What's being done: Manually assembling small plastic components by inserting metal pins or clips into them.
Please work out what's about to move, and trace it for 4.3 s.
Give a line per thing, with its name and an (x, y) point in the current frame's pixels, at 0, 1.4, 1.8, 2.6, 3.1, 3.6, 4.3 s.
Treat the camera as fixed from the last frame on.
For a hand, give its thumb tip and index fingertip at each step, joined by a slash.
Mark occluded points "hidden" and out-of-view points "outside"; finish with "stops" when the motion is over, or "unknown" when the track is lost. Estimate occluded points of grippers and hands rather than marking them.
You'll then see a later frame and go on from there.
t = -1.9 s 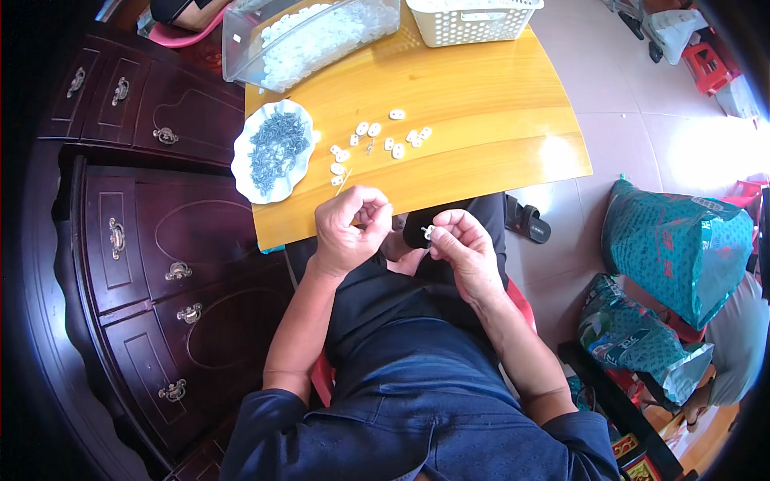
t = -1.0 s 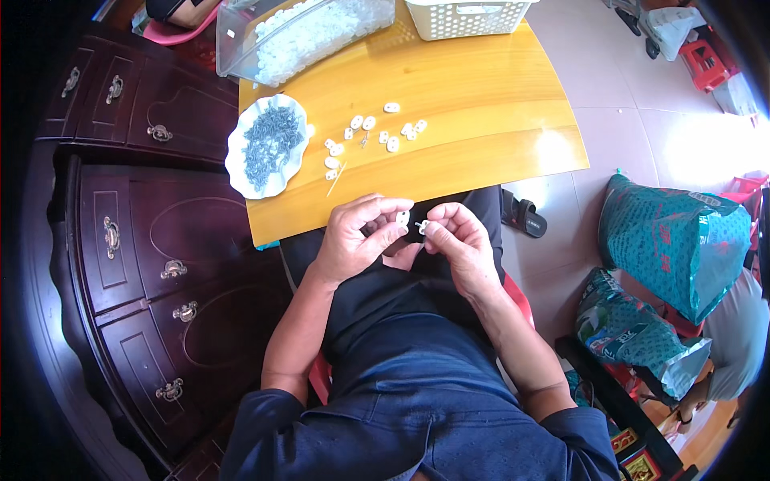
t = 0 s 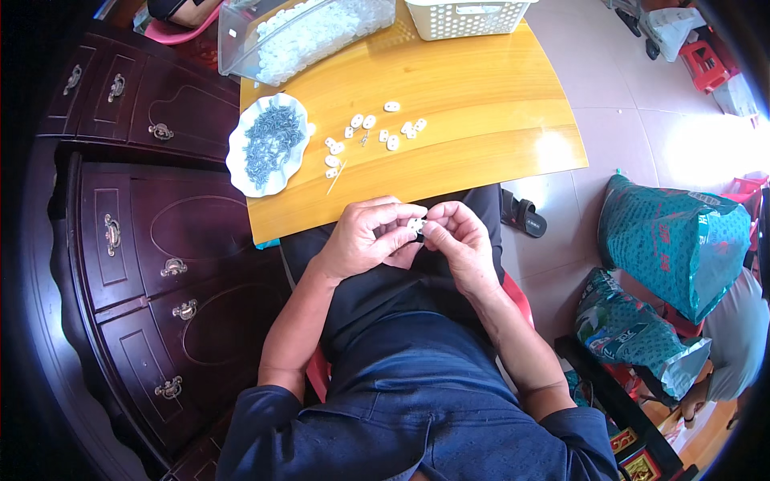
left hand: (413, 233)/(422, 213) (433, 233)/(433, 212) (431, 232)/(433, 213) (430, 227)/(435, 212) (422, 137)/(429, 136) (341, 164)/(339, 155) (331, 198)/(326, 200)
right hand: (428, 225)/(430, 216) (442, 215)/(440, 205) (439, 217)/(442, 204) (441, 215)/(444, 202) (438, 215)/(438, 204) (434, 219)/(434, 209) unknown

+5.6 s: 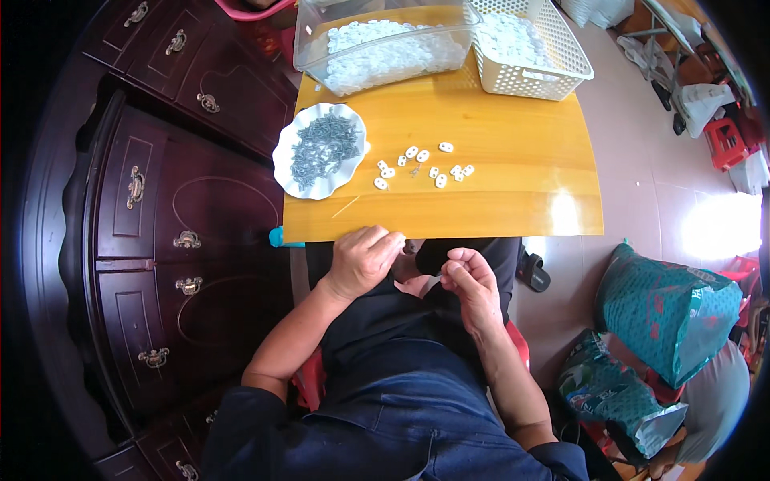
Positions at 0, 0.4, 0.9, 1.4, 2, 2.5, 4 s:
left hand: (400, 245)/(401, 236) (434, 279)/(439, 272) (435, 278)/(441, 264) (396, 219)/(387, 187) (398, 228)/(393, 204) (397, 242)/(398, 237) (430, 266)/(428, 266)
right hand: (454, 262)/(451, 254) (452, 263)/(439, 265) (449, 267)/(439, 263) (448, 267)/(442, 261) (449, 265)/(443, 259) (448, 263)/(441, 262) (439, 272)/(439, 268)

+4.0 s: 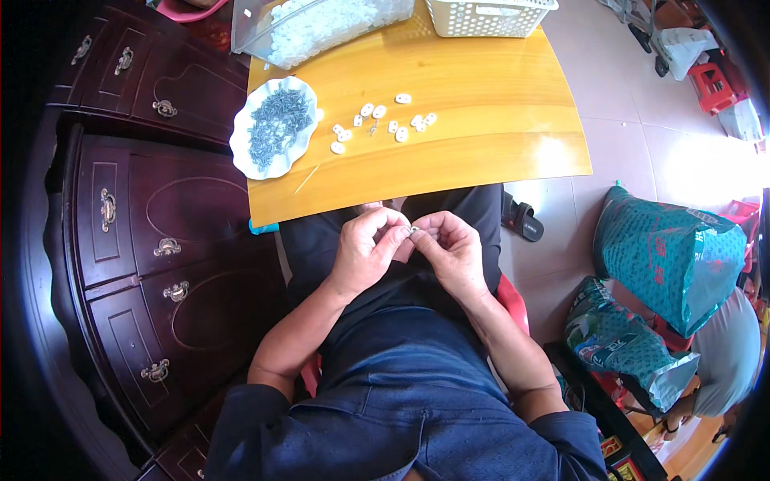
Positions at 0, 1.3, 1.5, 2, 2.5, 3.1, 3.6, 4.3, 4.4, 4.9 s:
small white plastic insert: (414, 231) (415, 227) (416, 226) (432, 216) (438, 218) (430, 214) (422, 221) stops
white oval two-hole plastic shell: (338, 148) (357, 163) (361, 164) (423, 244) (417, 235) (411, 225) (405, 214) (409, 216) stops
tiny metal spring: (410, 228) (408, 225) (410, 224) hidden hidden (427, 209) (416, 218) (414, 220) (414, 220) hidden
left hand: (404, 228)/(402, 227) (352, 175)/(353, 151) (356, 171)/(357, 160) (414, 245)/(416, 240) (450, 271)/(449, 260) (412, 230)/(415, 220) (404, 217)/(409, 204) (405, 221)/(410, 207) stops
right hand: (415, 233)/(415, 228) (418, 228)/(414, 219) (418, 227)/(415, 220) (435, 216)/(431, 209) (438, 216)/(434, 208) (438, 215)/(434, 206) (425, 223)/(421, 214) stops

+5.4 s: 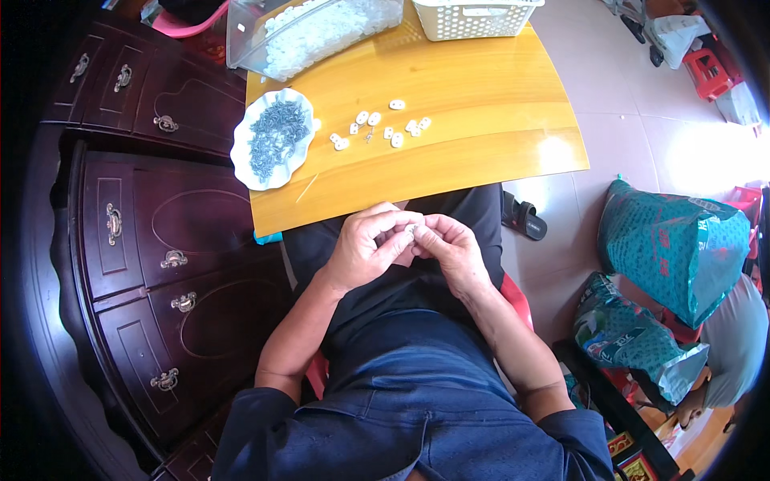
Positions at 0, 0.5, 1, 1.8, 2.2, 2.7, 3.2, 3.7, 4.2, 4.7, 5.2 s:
white oval two-hole plastic shell: (410, 228) (412, 229) (411, 224) (402, 220) (398, 218) hidden hidden hidden hidden hidden hidden
small white plastic insert: (334, 138) (334, 138) (334, 138) (334, 138) (334, 138) (334, 138) (334, 138) (341, 139) (365, 187) (380, 200) (397, 215)
white oval two-hole plastic shell: (342, 144) (342, 144) (342, 144) (342, 144) (342, 144) (342, 144) (360, 154) (385, 158) (412, 162) stops
left hand: (408, 235)/(414, 218) (417, 238)/(418, 212) (415, 232)/(421, 208) (409, 223)/(409, 201) (408, 226)/(407, 194) (374, 199)/(367, 175) (359, 173)/(342, 143) (352, 165)/(344, 141) (377, 211)/(370, 191) (374, 220)/(369, 215) (393, 224)/(394, 219)
right hand: (419, 227)/(413, 226) (426, 221)/(416, 226) (428, 217)/(414, 221) (420, 212)/(403, 222) (410, 211)/(405, 221) outside (416, 148)/(412, 143) (400, 184)/(397, 171) (418, 171)/(412, 156) (401, 221)/(394, 219) (413, 210)/(401, 215)

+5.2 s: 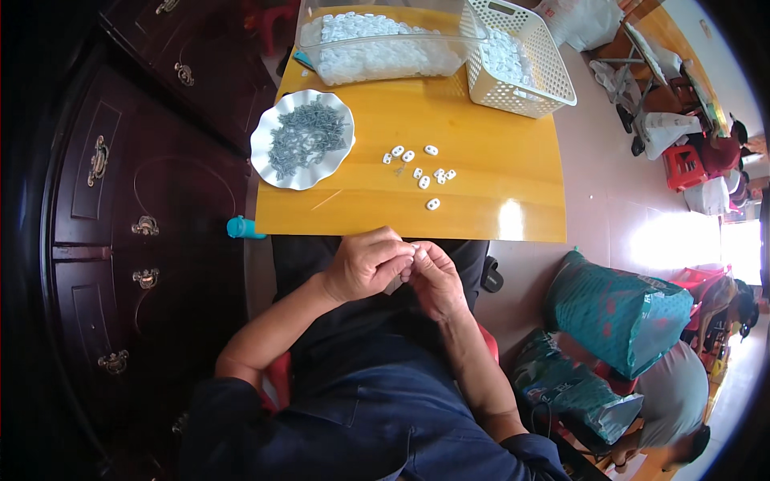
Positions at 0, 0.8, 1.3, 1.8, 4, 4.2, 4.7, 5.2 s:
tiny metal spring: (397, 173) (402, 172) hidden hidden (403, 258) (403, 256) (404, 255) (417, 252)
left hand: (408, 257)/(411, 253) (396, 197)/(400, 173) (393, 221)/(393, 201) (385, 243)/(389, 232) (395, 250)/(393, 250) (395, 249)/(393, 249) (398, 249)/(397, 250) (409, 243)/(409, 238)

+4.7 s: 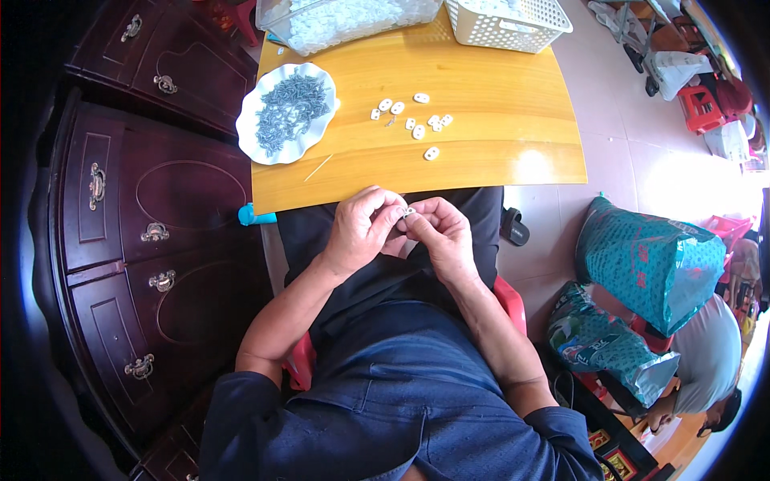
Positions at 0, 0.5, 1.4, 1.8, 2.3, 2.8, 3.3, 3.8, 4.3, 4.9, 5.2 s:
small white plastic insert: (408, 212) (421, 204) (442, 201) (435, 198) (432, 198) (424, 204) (422, 206) (424, 207) (423, 202) (417, 213) (416, 213)
white oval two-hole plastic shell: (431, 153) (431, 153) hidden hidden hidden (404, 197) (410, 201) (419, 207) (420, 201) (415, 212) (414, 213)
tiny metal spring: (404, 212) (416, 206) (438, 197) (429, 195) (427, 195) (416, 201) (417, 204) hidden hidden hidden hidden
left hand: (400, 206)/(398, 207) (410, 199)/(410, 193) (427, 155)/(422, 151) (417, 160)/(414, 154) (399, 177)/(404, 181) (402, 203)/(409, 188) (407, 208)/(415, 192) (415, 212)/(426, 199) (426, 218)/(426, 181) (420, 220)/(425, 196) (420, 218)/(427, 198)
right hand: (412, 214)/(410, 209) (423, 208)/(420, 204) (449, 200)/(444, 199) (441, 198)/(436, 196) (439, 199)/(434, 197) (430, 202)/(424, 201) (429, 205)/(423, 204) (430, 206)/(422, 204) (431, 200)/(423, 202) (430, 203)/(416, 210) (429, 208)/(417, 212)

